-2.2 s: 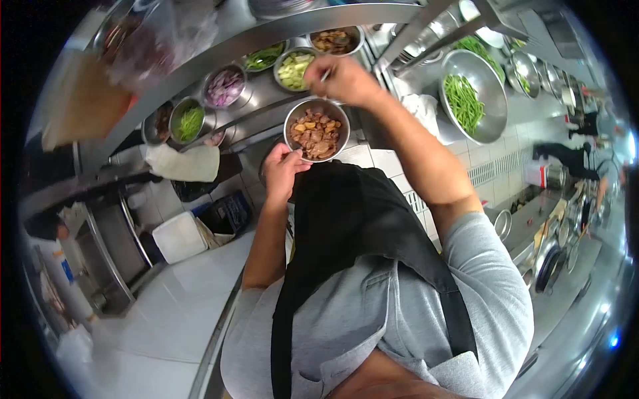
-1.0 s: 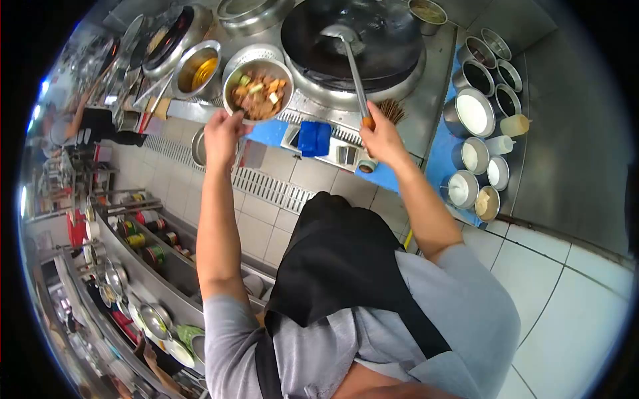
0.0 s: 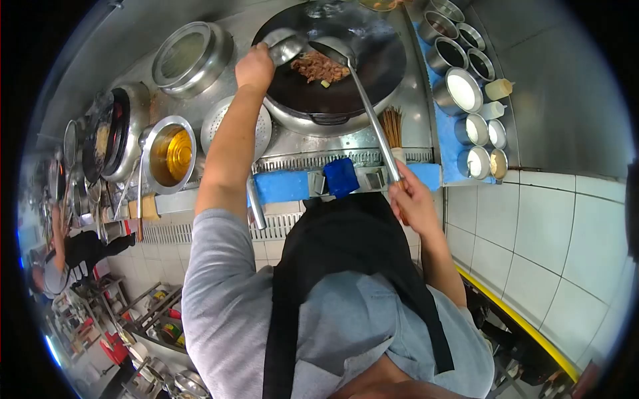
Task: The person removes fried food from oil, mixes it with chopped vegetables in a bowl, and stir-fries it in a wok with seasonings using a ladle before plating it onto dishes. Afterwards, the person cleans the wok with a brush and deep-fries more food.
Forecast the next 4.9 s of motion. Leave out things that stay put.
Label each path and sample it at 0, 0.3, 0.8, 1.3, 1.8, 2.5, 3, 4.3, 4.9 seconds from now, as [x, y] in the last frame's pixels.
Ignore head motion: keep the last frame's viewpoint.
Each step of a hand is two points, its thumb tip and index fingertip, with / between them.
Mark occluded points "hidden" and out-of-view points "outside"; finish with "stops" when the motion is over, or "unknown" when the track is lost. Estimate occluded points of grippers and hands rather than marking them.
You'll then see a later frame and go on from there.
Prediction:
small steel bowl: [284, 46] [259, 66] [247, 241] [276, 326] [277, 376] [276, 390] stops
steel ladle with orange wooden handle: [371, 115] [377, 84] [360, 92] [372, 95] stops
steel ladle with brown wooden handle: [140, 190] [140, 190] [140, 190] [140, 190] [140, 190] [140, 190] [140, 190] [119, 148] [102, 161]
golden battered fried food: hidden hidden [102, 139] [102, 139] [102, 139] [102, 139] [102, 139] [102, 139] [85, 158]
left hand: [264, 55]/[262, 53] [252, 91]/[251, 95] [258, 257]/[258, 256] [289, 337]/[289, 339] [290, 378]/[290, 375] [260, 350]/[264, 349] [274, 337]/[283, 338] [156, 305]/[157, 305] [124, 263]/[126, 264]
right hand: [392, 188]/[395, 160] [383, 145]/[391, 120] [405, 164]/[395, 151] [368, 178]/[364, 180] [357, 195]/[355, 196] [298, 252]/[297, 246] [208, 270]/[209, 264] [109, 209]/[109, 190] [89, 206]/[92, 199]

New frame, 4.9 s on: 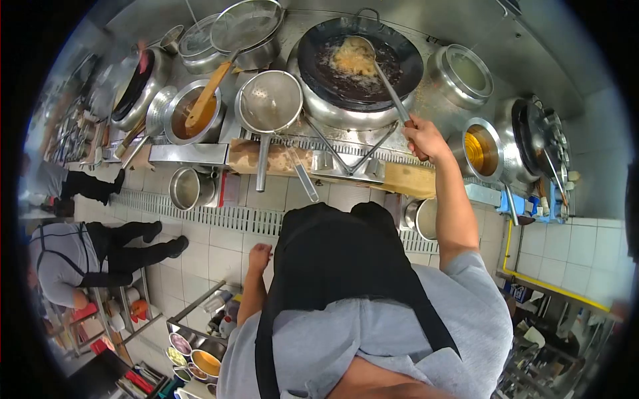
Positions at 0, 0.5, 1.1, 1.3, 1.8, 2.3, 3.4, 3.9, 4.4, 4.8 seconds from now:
steel ladle with brown wooden handle: [389, 90] [385, 95] [386, 88] [384, 95] [379, 100] [410, 105] [431, 146] [432, 158] stops
mesh strainer with wooden handle: [246, 26] [246, 26] [246, 26] [246, 26] [248, 26] [326, 27] [358, 53] stops
golden battered fried food: [352, 59] [337, 66] [337, 66] [342, 63] [339, 62] [375, 62] [360, 58] stops
left hand: [272, 247]/[269, 249] [244, 249]/[243, 248] [233, 214]/[239, 213] [197, 167]/[213, 163] [227, 95]/[236, 90] [306, 144]/[309, 133] [353, 200]/[356, 206] [360, 189]/[357, 191] [375, 224]/[372, 222] [478, 278]/[478, 272]
right hand: [404, 130]/[403, 125] [390, 150]/[399, 131] [392, 134]/[396, 119] [394, 131]/[393, 126] [402, 121]/[400, 125] [425, 135]/[421, 136] [418, 180]/[427, 168] [408, 296]/[413, 294] [382, 334]/[385, 326] [456, 321]/[457, 318]

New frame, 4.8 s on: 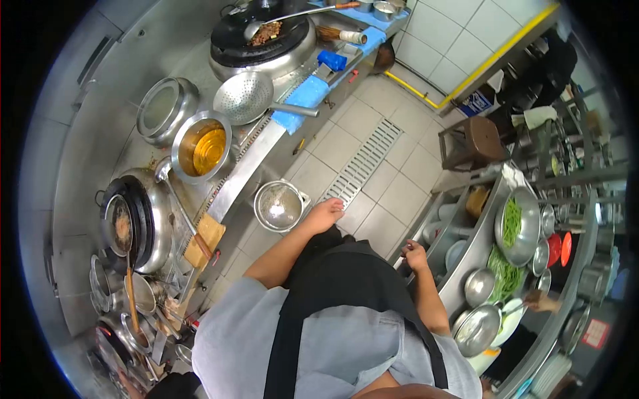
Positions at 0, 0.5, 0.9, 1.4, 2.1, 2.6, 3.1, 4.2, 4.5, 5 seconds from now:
steel ladle with orange wooden handle: [300, 14] [300, 14] [300, 14] [300, 14] [300, 14] [300, 14] [300, 14] [308, 117] [302, 171] [313, 148]
left hand: [341, 213]/[340, 205] [379, 117]/[380, 113] [347, 57]/[345, 55] [340, 50]/[335, 52] [359, 75]/[353, 81] [389, 155]/[390, 159] [366, 85]/[362, 91] [411, 195]/[408, 200] [422, 207]/[421, 209] [418, 212]/[417, 214]
right hand: [401, 249]/[405, 240] [423, 145]/[423, 139] [415, 23]/[418, 21] outside outside outside outside [350, 93]/[339, 101] [326, 155]/[321, 156] [336, 124]/[331, 135]

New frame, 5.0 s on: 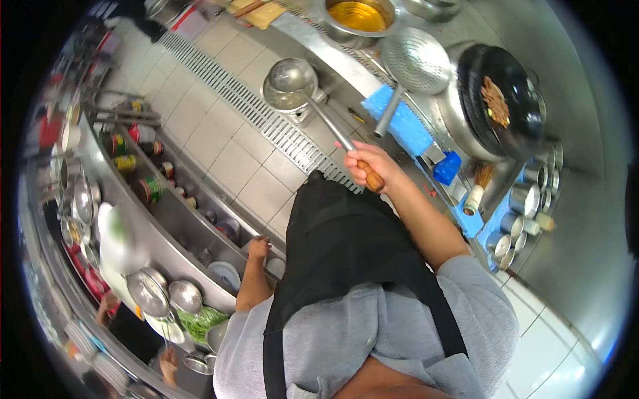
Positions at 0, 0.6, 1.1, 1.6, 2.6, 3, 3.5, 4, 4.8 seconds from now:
steel ladle with orange wooden handle: [329, 124] [497, 140] [517, 157] [514, 153] [511, 138] [516, 157] [505, 165] [483, 284] [477, 303]
small metal seasoning spoon: [495, 243] [495, 243] [495, 243] [495, 243] [495, 243] [495, 243] [495, 243] [496, 240] [514, 245]
left hand: [269, 237]/[268, 236] [388, 187]/[384, 175] [419, 205]/[419, 194] [403, 203]/[399, 193] [509, 155]/[505, 150] [505, 150]/[500, 145] [508, 159]/[509, 154] [495, 249]/[499, 240] [521, 240]/[519, 242]
right hand: [352, 152]/[340, 145] [513, 202]/[507, 175] [513, 193]/[522, 179] [515, 197]/[521, 180] [514, 176]/[522, 158] [498, 198]/[514, 188] [491, 207]/[493, 205] [465, 305]/[461, 306] [462, 322]/[465, 315]

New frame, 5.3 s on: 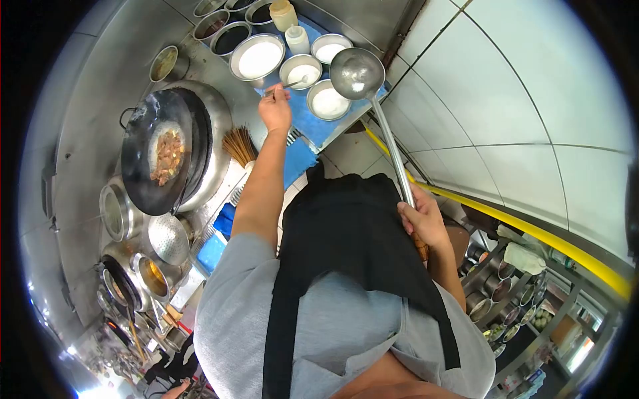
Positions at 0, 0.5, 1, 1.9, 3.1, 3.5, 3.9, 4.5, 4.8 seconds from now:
steel ladle with orange wooden handle: [390, 145] [396, 145] [430, 157] [425, 158] [173, 166] [175, 187] [184, 146] [245, 52] [253, 40]
small metal seasoning spoon: [293, 84] [302, 75] [346, 83] [326, 87] [323, 118] stops
left hand: [277, 86]/[282, 86] [276, 81]/[284, 78] [335, 80]/[338, 83] [305, 92]/[312, 91] [258, 285]/[254, 284] [261, 280]/[259, 280] [254, 269]/[254, 271] [264, 32]/[240, 16] [290, 15]/outside
right hand: [400, 207]/[396, 182] [401, 198]/[397, 182] [426, 212]/[425, 191] [425, 207]/[421, 192] [194, 188]/[191, 171] [196, 197]/[185, 181] [224, 168]/[211, 145] [273, 89]/[272, 69] [274, 81]/[275, 61]

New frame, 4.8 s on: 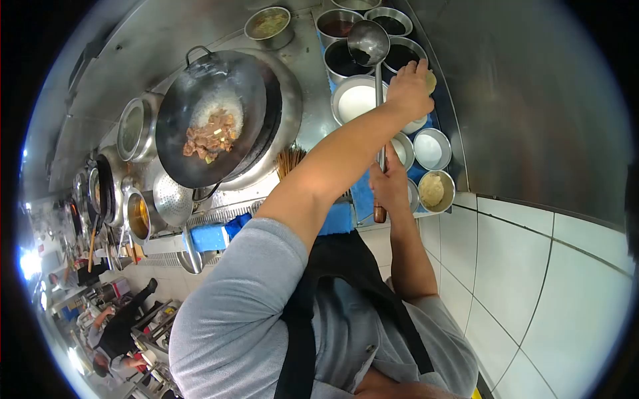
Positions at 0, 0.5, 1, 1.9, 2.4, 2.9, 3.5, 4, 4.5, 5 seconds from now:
steel ladle with orange wooden handle: [379, 100] [381, 133] [275, 132] [211, 199] [250, 183] [355, 96] [393, 112] [388, 111] [342, 123] [228, 155]
black wok: [212, 119] [212, 119] [212, 119] [212, 119] [212, 119] [212, 119] [212, 119] [206, 126] [197, 125] [184, 145]
tall yellowish squeeze bottle: [424, 82] [425, 54] [161, 146] [153, 207] [264, 78] [424, 87] stops
left hand: [429, 101]/[421, 61] [429, 69]/[418, 27] [168, 161]/[158, 145] [150, 224]/[145, 211] [283, 111]/[270, 79] [437, 100]/[427, 67] [229, 169]/[218, 155] [206, 197]/[203, 200] [207, 194]/[204, 196] [200, 202]/[197, 203]
right hand: [371, 164]/[384, 138] [373, 162]/[385, 134] [296, 185]/[296, 149] [243, 242]/[234, 214] [276, 222]/[270, 192] [345, 168]/[358, 141] [373, 146]/[393, 128] [365, 139]/[389, 121] [324, 162]/[346, 135] [241, 194]/[247, 164]

